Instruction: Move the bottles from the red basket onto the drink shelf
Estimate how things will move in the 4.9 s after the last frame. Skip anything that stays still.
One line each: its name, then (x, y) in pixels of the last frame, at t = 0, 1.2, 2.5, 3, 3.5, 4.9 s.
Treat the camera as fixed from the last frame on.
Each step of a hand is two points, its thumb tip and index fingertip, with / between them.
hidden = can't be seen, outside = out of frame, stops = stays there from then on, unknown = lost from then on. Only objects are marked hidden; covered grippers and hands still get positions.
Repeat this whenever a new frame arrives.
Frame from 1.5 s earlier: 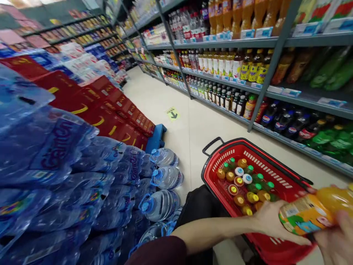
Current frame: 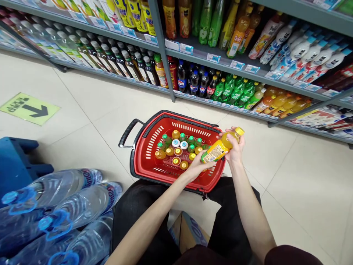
orange Qoo juice bottle: (222, 146) (211, 141) (253, 36) (244, 35) (247, 39) (247, 39)
left hand: (215, 163)/(211, 152) (204, 154)/(199, 143) unknown
right hand: (228, 134)/(232, 129) (208, 148)/(209, 139) (240, 49)/(252, 40) (238, 46)/(248, 33) (236, 65)/(244, 52) (195, 167)/(189, 164)

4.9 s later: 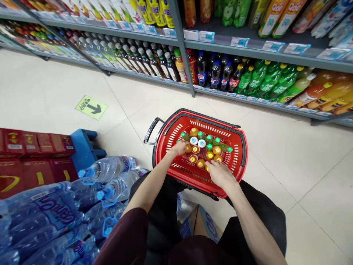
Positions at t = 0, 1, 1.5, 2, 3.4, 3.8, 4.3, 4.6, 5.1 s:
orange Qoo juice bottle: hidden (196, 138) (199, 144) (222, 141) (237, 142) (236, 143) (246, 139) (242, 143) (242, 146)
left hand: (186, 149)/(189, 145) (188, 141)/(188, 143) (182, 138)/(185, 127) (210, 144)/(218, 134) (221, 173)/(226, 138) (221, 178)/(226, 138) (226, 165)/(229, 155) (229, 173)/(222, 153) (234, 173)/(223, 153)
right hand: (211, 170)/(205, 165) (203, 153)/(201, 130) (199, 158)/(201, 141) unknown

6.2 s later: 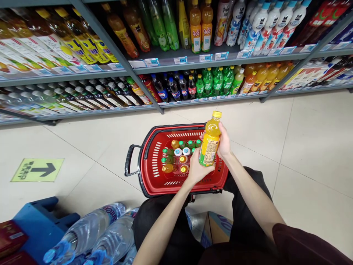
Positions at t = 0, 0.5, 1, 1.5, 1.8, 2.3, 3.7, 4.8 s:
orange Qoo juice bottle: (210, 141) (210, 141) (211, 141) (211, 140) (211, 140) (212, 137) (215, 138) (218, 138)
left hand: (213, 164)/(206, 150) (213, 164)/(207, 150) (214, 164)/(207, 150) (214, 163)/(207, 150) (215, 162)/(207, 150) (215, 161)/(203, 146) (207, 158)/(216, 156) (209, 160)/(215, 151)
right hand: (219, 122)/(209, 125) (222, 121)/(207, 123) (222, 121)/(207, 123) (222, 121)/(208, 123) (222, 120)/(208, 124) (225, 119)/(213, 125) (228, 118)/(214, 115) (231, 117)/(216, 114)

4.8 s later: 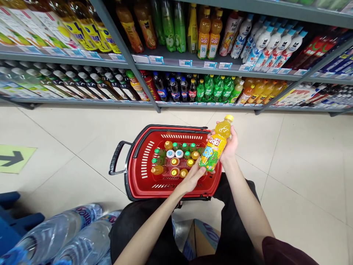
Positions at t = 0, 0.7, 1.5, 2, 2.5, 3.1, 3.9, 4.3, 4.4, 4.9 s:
orange Qoo juice bottle: (216, 145) (211, 146) (216, 146) (215, 147) (215, 146) (212, 145) (212, 146) (203, 152) stops
left hand: (205, 166)/(210, 157) (201, 170)/(216, 167) (199, 166)/(220, 169) (200, 167)/(221, 172) (200, 165)/(219, 172) (207, 171)/(204, 154) (201, 163)/(206, 157) (198, 164)/(207, 170) (201, 167)/(206, 171) (198, 163)/(205, 166)
right hand: (231, 125)/(217, 121) (224, 126)/(210, 123) (227, 127)/(212, 123) (227, 126)/(211, 122) (227, 126)/(211, 122) (224, 128)/(211, 122) (223, 128)/(209, 123) (215, 133)/(200, 130) (211, 135)/(199, 131) (210, 135)/(200, 131)

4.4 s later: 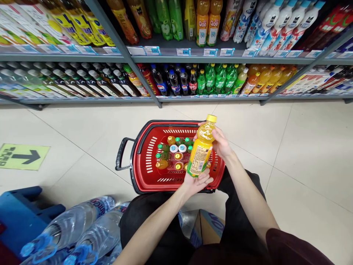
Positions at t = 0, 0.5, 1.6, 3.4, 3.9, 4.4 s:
orange Qoo juice bottle: (201, 148) (202, 146) (200, 139) (215, 22) (213, 22) (215, 25)
left hand: (203, 161)/(208, 165) (201, 157)/(208, 160) (189, 142)/(199, 147) unknown
right hand: (212, 129)/(199, 124) (211, 128)/(201, 124) (197, 134)/(202, 126) (213, 22)/(223, 7) (211, 21)/(222, 6) (209, 80)/(211, 78)

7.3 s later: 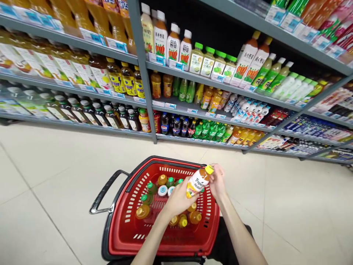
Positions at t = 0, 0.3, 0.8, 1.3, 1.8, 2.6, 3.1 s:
Tropicana bottle with white label: (199, 181) (189, 180) (212, 171) (216, 169) (216, 167) (210, 171) (210, 171)
left hand: (196, 194)/(195, 182) (200, 191)/(196, 175) (209, 199)/(208, 181) (214, 201)/(210, 179) (205, 193)/(208, 181) stops
right hand: (213, 166)/(209, 168) (188, 188)/(188, 176) (224, 162)/(208, 164) (228, 160)/(208, 165) (226, 161)/(208, 164) (223, 161)/(207, 164) (222, 160)/(208, 164)

